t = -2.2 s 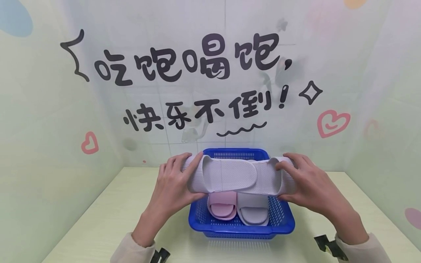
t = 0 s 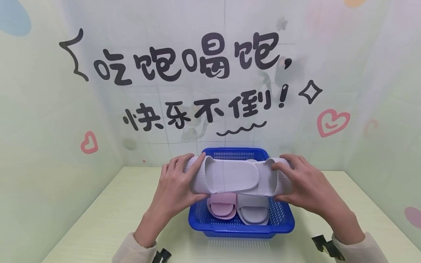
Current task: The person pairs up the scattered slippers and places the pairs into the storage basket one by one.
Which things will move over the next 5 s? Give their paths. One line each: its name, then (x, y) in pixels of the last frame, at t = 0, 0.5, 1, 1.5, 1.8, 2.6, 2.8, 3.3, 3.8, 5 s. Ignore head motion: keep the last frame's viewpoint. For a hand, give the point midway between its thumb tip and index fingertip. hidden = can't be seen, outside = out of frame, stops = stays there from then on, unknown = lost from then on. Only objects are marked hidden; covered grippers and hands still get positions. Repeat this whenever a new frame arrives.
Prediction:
lavender ribbed slipper: (217, 176) (217, 176) (219, 176) (219, 178) (219, 178) (221, 178) (221, 178) (222, 180) (223, 180) (227, 180)
left hand: (201, 176) (201, 176) (202, 177) (203, 178) (203, 178) (205, 179) (205, 179) (206, 180) (207, 181) (210, 182)
right hand: (267, 185) (267, 185) (267, 186) (265, 187) (265, 187) (263, 187) (262, 182) (263, 181) (261, 180) (256, 180)

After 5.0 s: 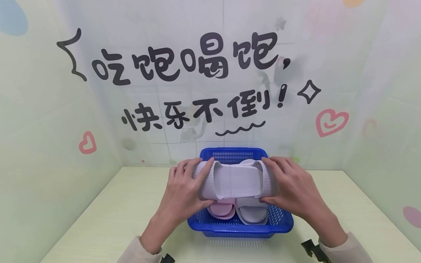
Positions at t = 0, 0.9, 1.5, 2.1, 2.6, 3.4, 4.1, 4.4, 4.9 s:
lavender ribbed slipper: (226, 180) (229, 183) (231, 184) (231, 185) (232, 185) (233, 187) (234, 189) stops
lavender ribbed slipper: (266, 180) (263, 181) (262, 182) (261, 184) (260, 184) (259, 186) stops
left hand: (209, 182) (211, 186) (212, 186) (213, 187) (215, 187) (217, 189) (219, 189) stops
right hand: (255, 180) (253, 182) (253, 182) (251, 184) (250, 185) (248, 186) stops

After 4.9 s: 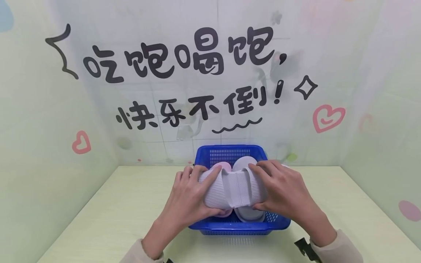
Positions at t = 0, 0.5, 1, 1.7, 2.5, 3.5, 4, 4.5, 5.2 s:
right hand: (245, 187) (243, 187) (245, 192) (245, 193) (243, 194) (241, 196) stops

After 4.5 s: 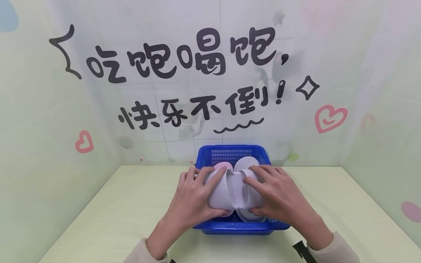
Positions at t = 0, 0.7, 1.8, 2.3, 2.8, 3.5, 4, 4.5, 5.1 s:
lavender ribbed slipper: (233, 190) (233, 190) (232, 191) (232, 192) (232, 190) (231, 185) (239, 177) (241, 180) (224, 186)
lavender ribbed slipper: (251, 189) (250, 189) (249, 191) (248, 191) (248, 190) (248, 186) (259, 177) (262, 176) (226, 162)
left hand: (222, 190) (221, 190) (222, 192) (223, 192) (223, 191) (224, 188) (197, 162) (196, 179) (195, 182)
right hand: (241, 196) (240, 197) (239, 199) (236, 198) (237, 190) (236, 194) (249, 189) (251, 187) (219, 173)

